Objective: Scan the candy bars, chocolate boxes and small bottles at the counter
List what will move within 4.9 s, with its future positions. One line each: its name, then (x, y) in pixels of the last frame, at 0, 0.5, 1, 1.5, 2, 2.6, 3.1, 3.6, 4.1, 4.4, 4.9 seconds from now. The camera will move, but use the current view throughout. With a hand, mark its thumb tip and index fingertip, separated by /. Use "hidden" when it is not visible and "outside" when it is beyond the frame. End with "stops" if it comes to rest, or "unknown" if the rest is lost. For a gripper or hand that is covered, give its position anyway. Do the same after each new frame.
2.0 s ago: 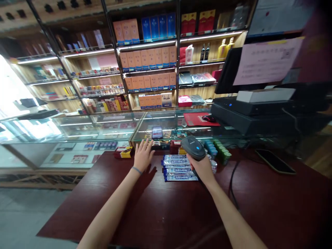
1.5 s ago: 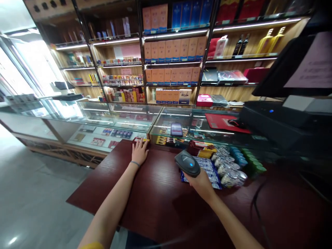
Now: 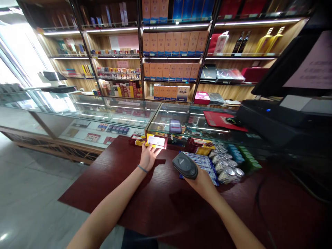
dark gray barcode scanner: (185, 165) (194, 159) (237, 150) (264, 151) (263, 151) (239, 151) (198, 154) (178, 163) (181, 165) (184, 164) (186, 163)
maroon and yellow chocolate box: (157, 142) (159, 140) (190, 133) (207, 144) (206, 142) (202, 141) stops
maroon and yellow chocolate box: (138, 138) (138, 138) (138, 138) (138, 138) (138, 138) (138, 138) (138, 138) (140, 138) (151, 142) (160, 144) (161, 144)
left hand: (152, 143)/(150, 142) (156, 143)/(151, 140) (189, 133)/(188, 127) (208, 147)/(214, 146) (208, 148)/(215, 147) (182, 144)/(183, 132) (147, 145)/(147, 136) (144, 146)/(146, 139) (148, 141)/(147, 138) (155, 144)/(153, 143) (155, 145)/(154, 143)
right hand: (185, 175)/(184, 162) (192, 168)/(194, 157) (228, 155)/(232, 151) (251, 155)/(253, 156) (249, 154)/(252, 156) (227, 155)/(229, 154) (192, 161)/(194, 156) (178, 172)/(179, 164) (183, 174)/(183, 164) (185, 174)/(186, 162) (186, 172)/(187, 159)

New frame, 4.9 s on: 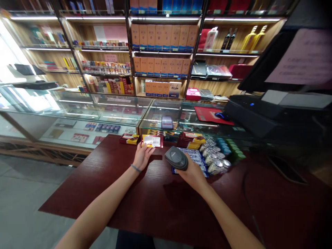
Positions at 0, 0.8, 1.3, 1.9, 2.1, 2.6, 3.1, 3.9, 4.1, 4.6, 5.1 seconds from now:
dark gray barcode scanner: (177, 158) (217, 139) (250, 141) (263, 131) (254, 126) (209, 137) (178, 155) (185, 149) (188, 146) (192, 144) (237, 131)
maroon and yellow chocolate box: (153, 141) (170, 127) (195, 136) stops
maroon and yellow chocolate box: (130, 137) (130, 137) (130, 137) (130, 137) (130, 137) (130, 137) (132, 138) (151, 129) (157, 128) (158, 129) (175, 123)
left hand: (146, 143)/(145, 140) (171, 129)/(166, 125) (202, 139)/(202, 139) (201, 141)/(206, 136) (186, 138)/(189, 134) (138, 142)/(136, 135) (137, 144)/(137, 137) (145, 129)/(145, 128) (149, 129)/(151, 129) (152, 130)/(153, 128) (176, 125)/(172, 122)
right hand: (177, 167)/(178, 155) (214, 148)/(213, 139) (245, 150)/(244, 148) (255, 140)/(254, 141) (247, 135)/(246, 132) (204, 146)/(206, 136) (176, 164)/(173, 159) (182, 158)/(182, 148) (187, 155)/(186, 144) (191, 153)/(189, 143) (230, 141)/(231, 137)

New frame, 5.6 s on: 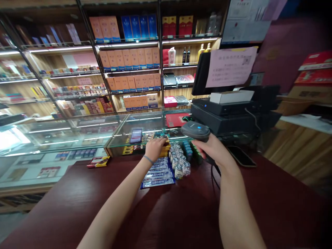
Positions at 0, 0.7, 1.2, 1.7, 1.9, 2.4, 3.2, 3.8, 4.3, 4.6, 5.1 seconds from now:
dark gray barcode scanner: (196, 131) (195, 131) (186, 132) (144, 156) (136, 167) (136, 169) (140, 165) (139, 169) (158, 144) (177, 136) (194, 131)
maroon and yellow chocolate box: (99, 161) (99, 161) (99, 161) (99, 161) (99, 161) (101, 161) (114, 158) (115, 157) (117, 154) (135, 141) (162, 141)
left hand: (163, 144)/(166, 140) (164, 147)/(168, 142) (156, 149)/(159, 141) (111, 164)/(109, 156) (109, 165)/(107, 157) (109, 166)/(109, 160) (102, 159)/(105, 159) (104, 159)/(104, 160) (113, 157)/(110, 155) (131, 143)/(130, 138) (165, 144)/(168, 141)
right hand: (191, 141)/(197, 142) (191, 142)/(197, 142) (180, 142)/(188, 145) (139, 167)/(141, 163) (133, 177)/(133, 170) (133, 180)/(133, 174) (137, 175)/(139, 165) (140, 179)/(139, 167) (155, 153)/(157, 142) (173, 145)/(175, 137) (189, 140)/(192, 135)

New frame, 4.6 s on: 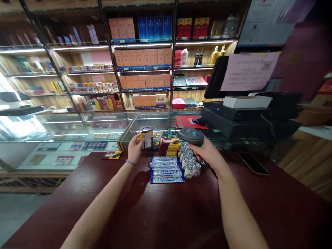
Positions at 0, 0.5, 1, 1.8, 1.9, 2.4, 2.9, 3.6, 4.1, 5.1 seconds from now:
dark gray barcode scanner: (191, 136) (209, 132) (207, 133) (164, 149) (158, 152) (149, 163) (153, 159) (152, 160) (151, 163) (192, 136)
maroon and yellow chocolate box: (147, 138) (174, 140) (172, 139) stops
maroon and yellow chocolate box: (112, 156) (112, 156) (112, 156) (112, 156) (112, 156) (115, 156) (118, 157) (127, 151) (128, 151) (145, 136)
left hand: (145, 139)/(143, 135) (176, 144)/(180, 141) (177, 147)/(180, 142) (126, 153)/(126, 147) (123, 156)/(121, 150) (122, 159)/(119, 153) (121, 159)/(122, 157) (119, 152)/(120, 152) (119, 152)/(119, 152) (143, 136)/(141, 132)
right hand: (187, 145)/(189, 137) (204, 142)/(206, 136) (202, 142)/(207, 139) (159, 157)/(160, 152) (154, 160)/(156, 154) (145, 172)/(146, 165) (148, 168)/(150, 165) (149, 168)/(151, 160) (151, 172)/(151, 161) (187, 145)/(190, 141)

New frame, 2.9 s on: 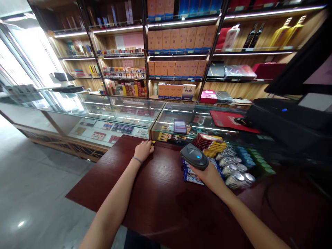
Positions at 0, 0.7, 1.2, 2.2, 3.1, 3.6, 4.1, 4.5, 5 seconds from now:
dark gray barcode scanner: (195, 157) (193, 158) (190, 160) (267, 142) outside outside (283, 155) (259, 160) (274, 157)
maroon and yellow chocolate box: (148, 144) (159, 141) (160, 141) (183, 129) (216, 138) stops
left hand: (152, 147)/(152, 145) (153, 140)/(152, 140) (153, 140)/(152, 139) (186, 128)/(183, 123) (234, 151)/(235, 142) (233, 152)/(233, 140) (180, 154)/(182, 146) (172, 154)/(174, 146) (193, 152)/(196, 143)
right hand: (189, 165)/(190, 162) (190, 165)/(191, 157) (190, 170)/(189, 158) (258, 152)/(258, 147) (316, 156)/(325, 165) (312, 154)/(324, 169) unknown

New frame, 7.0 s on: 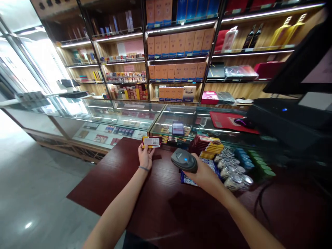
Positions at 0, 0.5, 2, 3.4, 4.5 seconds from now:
dark gray barcode scanner: (184, 160) (189, 157) (283, 140) (285, 138) (178, 164)
maroon and yellow chocolate box: (209, 140) (209, 140) (209, 140) (183, 139) (150, 145)
maroon and yellow chocolate box: (151, 142) (148, 141) (140, 142) stops
left hand: (147, 144)/(144, 143) (143, 143)/(140, 141) (147, 146)/(147, 141) (181, 141)/(179, 139) (148, 146)/(146, 147)
right hand: (184, 170)/(184, 160) (187, 168)/(187, 158) (263, 149)/(278, 164) (260, 147)/(264, 156) (178, 174)/(176, 159)

